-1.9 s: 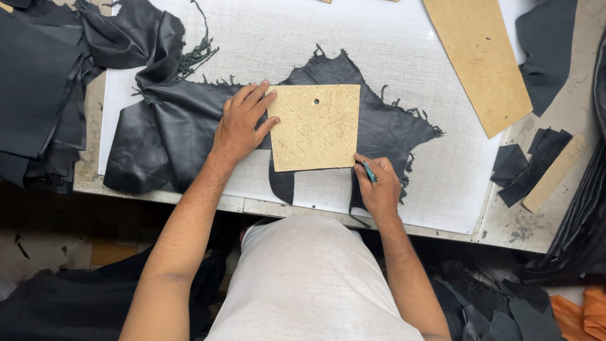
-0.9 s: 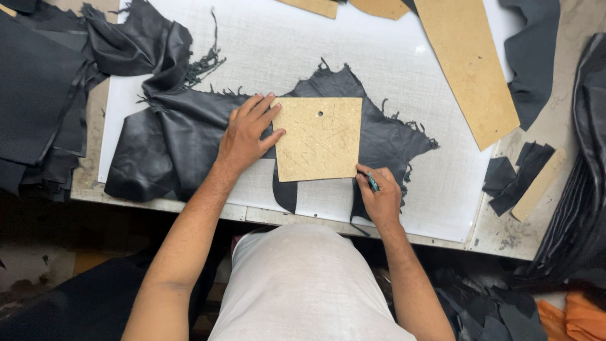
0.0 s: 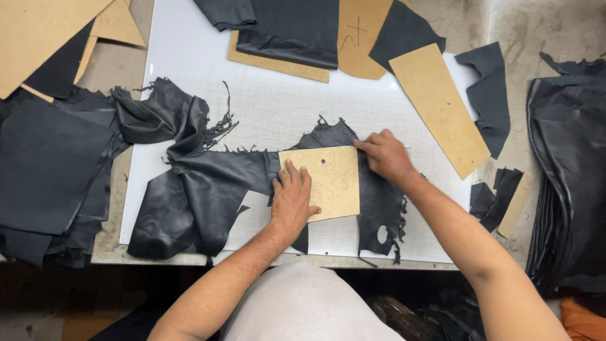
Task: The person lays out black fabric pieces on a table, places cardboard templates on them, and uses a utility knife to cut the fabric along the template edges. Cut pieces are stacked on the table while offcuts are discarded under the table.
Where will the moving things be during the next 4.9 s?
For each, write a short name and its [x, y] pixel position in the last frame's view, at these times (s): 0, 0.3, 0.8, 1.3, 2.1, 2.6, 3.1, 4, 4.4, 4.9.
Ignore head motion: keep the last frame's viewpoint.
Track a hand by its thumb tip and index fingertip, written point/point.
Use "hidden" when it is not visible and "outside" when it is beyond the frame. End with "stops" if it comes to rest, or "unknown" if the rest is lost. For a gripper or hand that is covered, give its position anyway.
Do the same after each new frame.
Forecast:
teal utility knife: [364, 170] [361, 154] [361, 221] [284, 174] [320, 207] [342, 229] [350, 216] [363, 194] [370, 201] [377, 199]
square cardboard template: [324, 183] [324, 183] [324, 185] [331, 184] [330, 188] [326, 184] [325, 185] outside stops
square black leather panel: hidden hidden hidden hidden hidden hidden hidden [312, 185] [322, 187] [325, 192]
dark matte leather panel: [402, 36] [402, 36] [402, 36] [402, 36] [402, 36] [402, 36] [402, 36] [402, 36] [413, 32] [357, 83]
left hand: [320, 211]/[302, 167] [320, 212]/[317, 161] [318, 215]/[322, 164] [319, 152]/[329, 154] [311, 156]/[331, 153] [301, 194]/[326, 159] [315, 197]/[324, 160] [247, 52]/[249, 31] [386, 54]/[371, 40] [338, 105]/[337, 113]
right hand: [368, 154]/[352, 143] [364, 160]/[365, 149] [361, 222]/[363, 213] [288, 183]/[290, 172] [295, 252]/[294, 237] [303, 238]/[293, 228] [386, 223]/[373, 215] [344, 193]/[356, 192] [352, 195]/[362, 194] [364, 190]/[365, 180]

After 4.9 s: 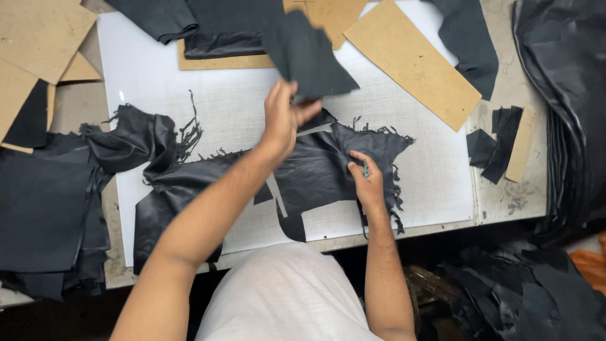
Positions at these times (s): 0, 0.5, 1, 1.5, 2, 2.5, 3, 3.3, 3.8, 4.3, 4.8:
teal utility knife: [365, 170] [366, 158] [297, 176] [282, 195] [412, 220] [445, 200] [424, 181] [509, 172] [534, 180] [402, 165] [407, 194]
square black leather panel: [312, 175] [300, 191] [282, 214] hidden hidden hidden hidden hidden hidden hidden hidden
dark matte leather panel: [308, 57] [303, 159] [256, 226] hidden hidden hidden hidden hidden hidden hidden hidden
frayed black leather offcut with hole: [383, 156] [383, 156] [383, 156] [383, 156] [368, 166] [404, 142] [359, 168] [351, 169] [348, 175] [358, 161] [358, 161]
narrow cardboard strip template: [521, 144] [521, 144] [521, 144] [521, 144] [521, 144] [521, 144] [521, 144] [523, 139] [525, 146] [355, 177] [350, 180]
left hand: [295, 84]/[297, 93] [324, 202]/[311, 167] [246, 221]/[239, 181] outside [335, 141]/[337, 130] [376, 128]/[364, 125] [319, 185]/[309, 166] [387, 230]/[386, 185] [320, 218]/[305, 192] [324, 197]/[322, 177] [314, 196]/[318, 183]
right hand: [351, 164]/[351, 154] [354, 151]/[351, 152] [278, 204]/[265, 181] [275, 199]/[266, 190] [387, 218]/[410, 213] [427, 187]/[440, 179] [419, 176]/[427, 165] [496, 166]/[515, 169] [507, 170]/[531, 173] [389, 167]/[392, 159] [388, 191]/[389, 184]

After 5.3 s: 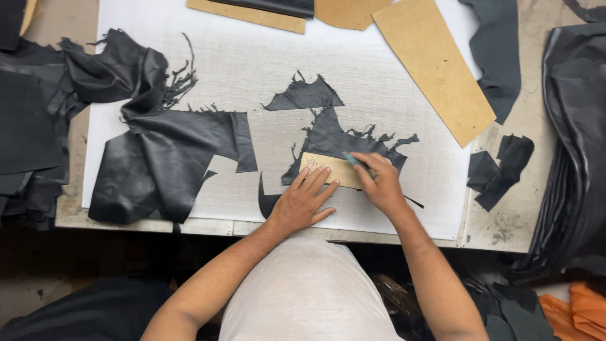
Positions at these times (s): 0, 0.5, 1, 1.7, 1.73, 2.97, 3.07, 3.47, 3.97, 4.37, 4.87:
teal utility knife: [352, 160] [374, 176] [393, 189] hidden hidden [418, 232] [409, 226] [523, 167] [477, 156] [429, 145] [429, 145]
large ragged black leather piece: [156, 152] [156, 152] [156, 152] [156, 152] [156, 152] [156, 152] [156, 152] [156, 152] [156, 152] [171, 137] [172, 155]
frayed black leather offcut with hole: [339, 142] [339, 142] [339, 142] [339, 142] [339, 142] [339, 142] [339, 142] [349, 153] [308, 172] hidden hidden
small triangular black leather offcut: [305, 95] [305, 95] [305, 95] [305, 95] [305, 95] [305, 95] [305, 95] [305, 95] [281, 165] hidden hidden
narrow cardboard strip template: [333, 170] [343, 172] [340, 174] [350, 178] [349, 178] [372, 188] [397, 188] [490, 151] [488, 153] stops
black leather strip: hidden hidden hidden hidden hidden [368, 194] [388, 202] [476, 163] hidden hidden hidden
left hand: [334, 210]/[336, 181] [338, 213]/[336, 182] [357, 199]/[370, 177] [345, 165]/[355, 173] [343, 165]/[354, 173] [356, 197]/[357, 180] [396, 203]/[387, 189] [325, 130]/[336, 99] [306, 188]/[309, 178] [137, 119]/[122, 96] [116, 42]/[103, 36]
right hand: [357, 167]/[354, 154] [389, 174]/[377, 163] [383, 192]/[389, 185] [297, 175]/[303, 165] [295, 182]/[301, 170] [384, 217]/[386, 206] [382, 215]/[392, 200] [493, 149]/[509, 145] [387, 118]/[411, 97] [276, 187]/[270, 173] [265, 141]/[271, 138]

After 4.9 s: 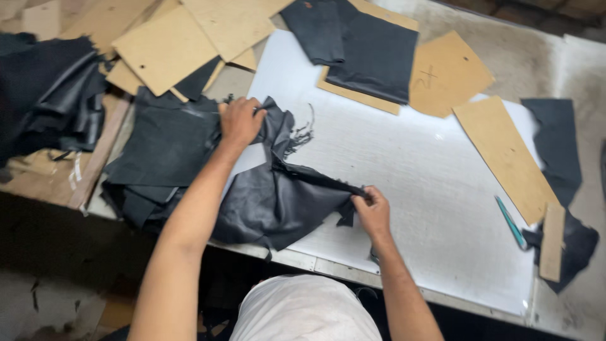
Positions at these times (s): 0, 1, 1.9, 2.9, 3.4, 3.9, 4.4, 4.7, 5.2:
large ragged black leather piece: [275, 194] [365, 165] [337, 235] [398, 205] [398, 226] [414, 231] [385, 254] [220, 130] outside
left hand: [268, 108]/[261, 103] [321, 238]/[310, 234] [239, 170]/[248, 166] [267, 228]/[262, 211] [324, 195]/[317, 188] [392, 221]/[388, 209] [379, 271]/[390, 225] [172, 95]/[180, 94] outside
right hand: [353, 196]/[358, 194] [406, 236]/[407, 230] [436, 209]/[428, 206] [465, 246]/[481, 242] [471, 288]/[485, 276] [467, 286]/[494, 278] [404, 248]/[397, 243] [398, 196]/[396, 188] [382, 252]/[385, 240]

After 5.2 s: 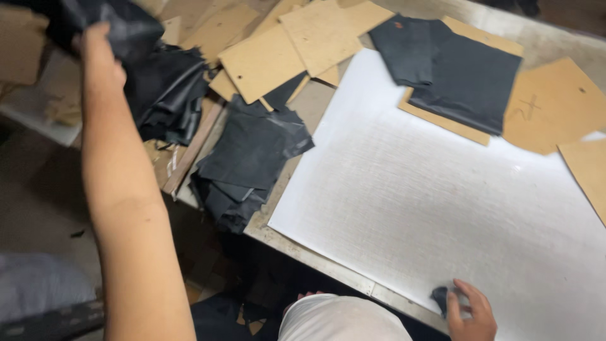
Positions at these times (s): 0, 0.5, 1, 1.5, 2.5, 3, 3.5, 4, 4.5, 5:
large irregular black leather piece: hidden hidden hidden hidden [432, 220] [425, 214] [384, 207] [398, 150] [390, 157] [367, 169]
small angular black leather piece: hidden hidden hidden hidden hidden hidden [421, 285] [570, 227] [526, 208] [504, 269]
right hand: [449, 294]/[455, 281] outside outside outside [512, 297]/[515, 287] [437, 280]/[431, 273] [532, 216]/[518, 199] [495, 300]/[494, 283] [557, 236]/[583, 231] [536, 323]/[537, 316]

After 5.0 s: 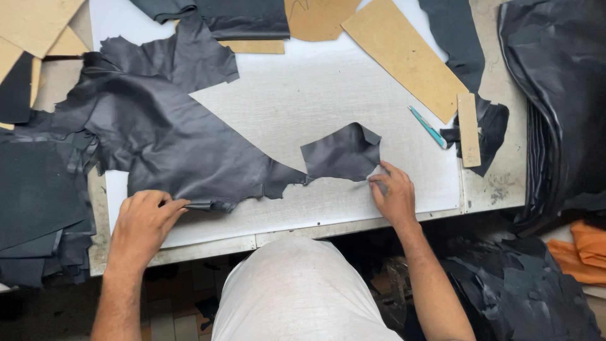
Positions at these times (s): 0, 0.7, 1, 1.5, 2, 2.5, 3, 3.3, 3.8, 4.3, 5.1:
teal utility knife: [428, 128] [426, 129] [379, 165] [298, 179] [388, 188] [475, 159] [364, 186] [343, 189] [347, 198] [307, 163] [271, 149]
narrow cardboard strip template: [469, 130] [469, 130] [469, 130] [469, 130] [469, 130] [466, 128] [311, 186] [288, 177] [296, 177] [291, 173] [303, 173]
large irregular black leather piece: [170, 133] [163, 145] [163, 146] [160, 151] [152, 137] stops
small angular black leather piece: [343, 153] [342, 154] [342, 154] [342, 154] [345, 154] [365, 144] [288, 154] [292, 151] stops
left hand: [184, 213]/[183, 202] [198, 232]/[182, 223] [266, 185]/[260, 174] [272, 175]/[263, 175] [343, 144]/[337, 122] [334, 147]/[329, 149] [250, 185]/[239, 163] [253, 190]/[257, 178] [262, 185]/[265, 176] [299, 209]/[297, 190] [306, 213]/[301, 188]
right hand: [377, 181]/[376, 176] [430, 145]/[432, 130] [377, 162]/[376, 154] [300, 199]/[296, 182] [379, 190]/[380, 180] [460, 157]/[479, 151] [354, 185]/[355, 176] [329, 187]/[333, 176] [333, 196]/[335, 192] [310, 172]/[305, 159] [272, 147]/[261, 142]

